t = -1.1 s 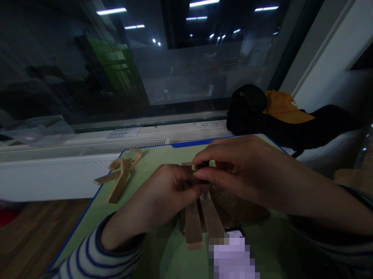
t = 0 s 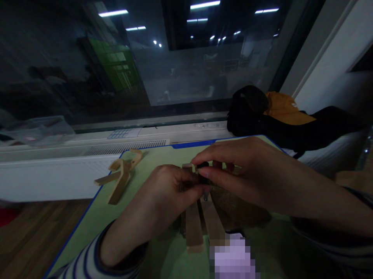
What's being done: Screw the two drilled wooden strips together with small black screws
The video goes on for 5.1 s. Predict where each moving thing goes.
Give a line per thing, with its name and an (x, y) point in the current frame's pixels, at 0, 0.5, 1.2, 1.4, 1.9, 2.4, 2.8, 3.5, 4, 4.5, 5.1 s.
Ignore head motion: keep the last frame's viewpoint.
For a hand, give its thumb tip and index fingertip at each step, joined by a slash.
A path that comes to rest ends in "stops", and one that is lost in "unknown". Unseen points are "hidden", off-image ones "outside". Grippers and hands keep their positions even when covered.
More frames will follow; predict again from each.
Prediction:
left hand: (202, 184)/(211, 191) (203, 187)/(209, 192) (203, 185)/(208, 190) (202, 184)/(210, 190) (203, 184)/(213, 191) (204, 186)/(207, 198) (203, 185)/(209, 191) (202, 185)/(210, 191) (201, 188)/(206, 195) (203, 189)/(208, 199) (204, 186)/(208, 194)
right hand: (203, 174)/(192, 174) (200, 177)/(194, 175) (202, 177)/(196, 173) (204, 171)/(195, 171) (204, 175)/(194, 172) (200, 176)/(196, 172) (201, 177)/(195, 171) (204, 178)/(190, 177) (201, 182)/(198, 184) (201, 182)/(189, 178) (200, 179)/(191, 177)

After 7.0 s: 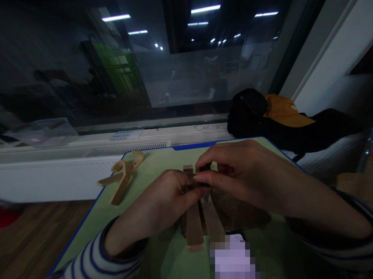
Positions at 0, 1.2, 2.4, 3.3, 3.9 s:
left hand: (205, 188)/(204, 194) (203, 191)/(206, 196) (206, 188)/(207, 195) (207, 188)/(204, 192) (204, 190)/(203, 203)
right hand: (202, 178)/(200, 175) (202, 183)/(191, 177) (204, 179)/(195, 178) stops

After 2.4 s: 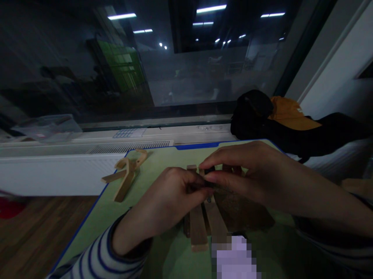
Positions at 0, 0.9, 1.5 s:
left hand: (210, 189)/(210, 195) (211, 189)/(208, 192) (208, 190)/(206, 203)

